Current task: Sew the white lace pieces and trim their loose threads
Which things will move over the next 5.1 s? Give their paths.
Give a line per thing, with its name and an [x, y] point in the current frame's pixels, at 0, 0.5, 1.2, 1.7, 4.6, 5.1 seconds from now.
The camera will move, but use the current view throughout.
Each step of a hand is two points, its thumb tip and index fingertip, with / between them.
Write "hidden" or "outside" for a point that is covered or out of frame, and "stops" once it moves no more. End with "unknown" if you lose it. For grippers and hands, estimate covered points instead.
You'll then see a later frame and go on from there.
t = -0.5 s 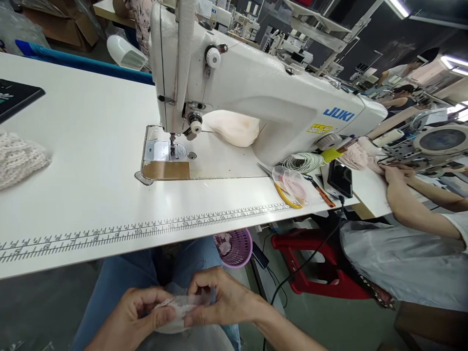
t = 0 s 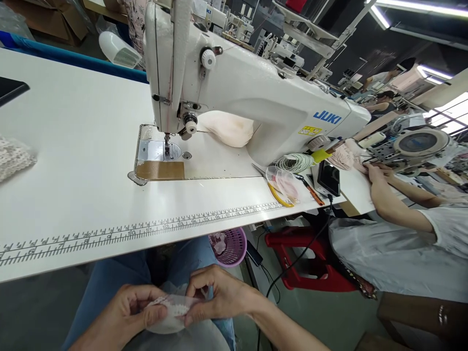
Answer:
white lace piece with sheer mesh: [173, 312] [175, 310] [179, 305] [180, 301] hidden hidden
scissors with red and yellow handles: [278, 187] [278, 187] [278, 187] [278, 187] [281, 180] [262, 181]
left hand: [169, 304]/[170, 314] [173, 300]/[173, 312] [183, 299]/[182, 309] [183, 300]/[181, 314] unknown
right hand: [183, 338]/[188, 315] [184, 339]/[191, 312] [182, 315]/[197, 302] [182, 314]/[191, 306] [288, 177]/[283, 174] [263, 188]/[265, 181]

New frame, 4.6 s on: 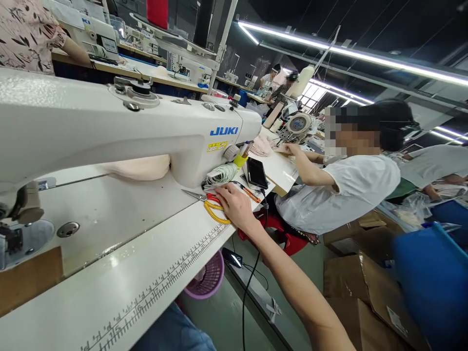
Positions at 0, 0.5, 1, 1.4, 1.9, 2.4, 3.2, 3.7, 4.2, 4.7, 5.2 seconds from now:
scissors with red and yellow handles: [211, 204] [189, 218] [138, 261] [142, 333] outside outside outside outside [140, 257] [147, 256] [147, 256]
right hand: [218, 195]/[213, 192] [194, 223]/[195, 213] [139, 276]/[142, 259] outside/[142, 341] outside outside outside outside [148, 284]/[152, 274] outside outside

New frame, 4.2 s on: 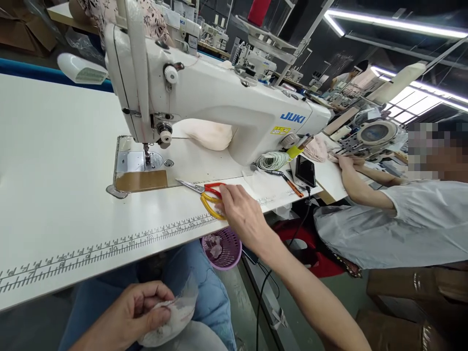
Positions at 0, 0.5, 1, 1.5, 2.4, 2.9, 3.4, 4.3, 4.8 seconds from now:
white lace piece with sheer mesh: [173, 318] [180, 307] [181, 306] [179, 306] [180, 316] [173, 319] [171, 329] outside [163, 343]
left hand: [173, 308]/[172, 312] [176, 299]/[174, 305] [176, 302]/[175, 309] [183, 304]/[180, 313] [176, 321]/[175, 325] [167, 318]/[159, 329] [158, 334]/[157, 342] outside outside/[162, 347]
right hand: [217, 207]/[217, 205] [185, 321]/[194, 304] [189, 319]/[193, 303] [186, 309]/[188, 301] [194, 311]/[192, 308] [190, 327]/[191, 308] [190, 325]/[185, 320] outside/[179, 346] outside/[183, 338]

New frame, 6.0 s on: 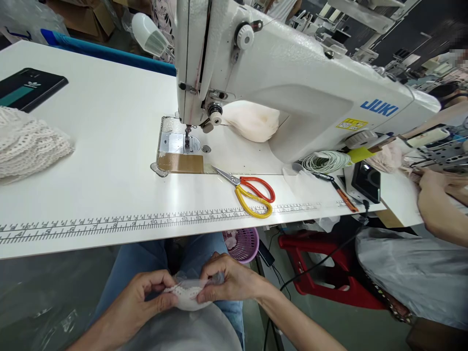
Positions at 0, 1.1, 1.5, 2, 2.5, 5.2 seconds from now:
white lace piece with sheer mesh: [188, 294] [192, 296] [193, 294] [196, 291] [195, 294] [107, 160]
left hand: [182, 292]/[177, 302] [193, 296]/[195, 296] [192, 296]/[192, 298] [195, 286]/[193, 296] [202, 285]/[200, 288] [162, 211]/[169, 182]
right hand: [197, 304]/[200, 298] [199, 312]/[204, 296] [200, 310]/[207, 294] [206, 309]/[213, 293] [201, 303]/[209, 292] [203, 287]/[210, 261]

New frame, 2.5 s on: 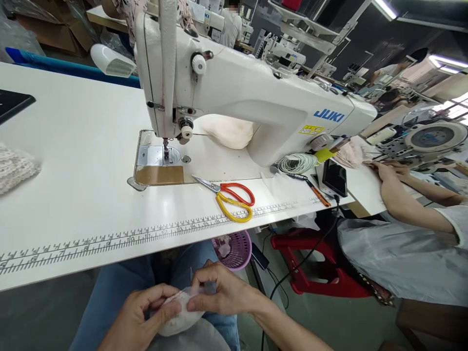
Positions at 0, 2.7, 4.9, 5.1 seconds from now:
white lace piece with sheer mesh: [181, 311] [79, 178] stops
white lace piece with sheer mesh: hidden [171, 293] [199, 319] [197, 320]
left hand: [185, 299]/[185, 304] [136, 227]/[144, 196] [212, 303]/[182, 312] [210, 305]/[182, 315]
right hand: [183, 320]/[194, 306] [179, 300]/[189, 273] [203, 297]/[205, 292] [199, 294]/[202, 297]

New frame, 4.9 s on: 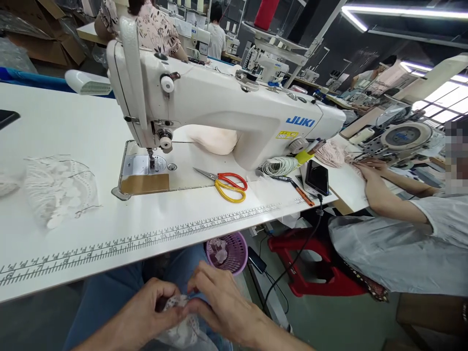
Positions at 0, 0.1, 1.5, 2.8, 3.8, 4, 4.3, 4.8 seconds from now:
white lace piece with sheer mesh: [183, 324] [181, 325] [182, 333] [181, 312] [173, 313] [174, 309] [179, 305] [177, 306]
left hand: [196, 307]/[167, 318] [194, 309]/[168, 321] [190, 318]/[169, 329] [188, 295]/[177, 314] [178, 293]/[178, 315] [181, 294]/[179, 318] [181, 304]/[180, 309] [181, 298]/[179, 310]
right hand: [187, 301]/[190, 296] [184, 299]/[187, 302] [188, 303]/[194, 304] [181, 323]/[185, 327] [180, 321]/[190, 313] [179, 325]/[189, 304] [177, 314]/[190, 304] [177, 310]/[190, 303]

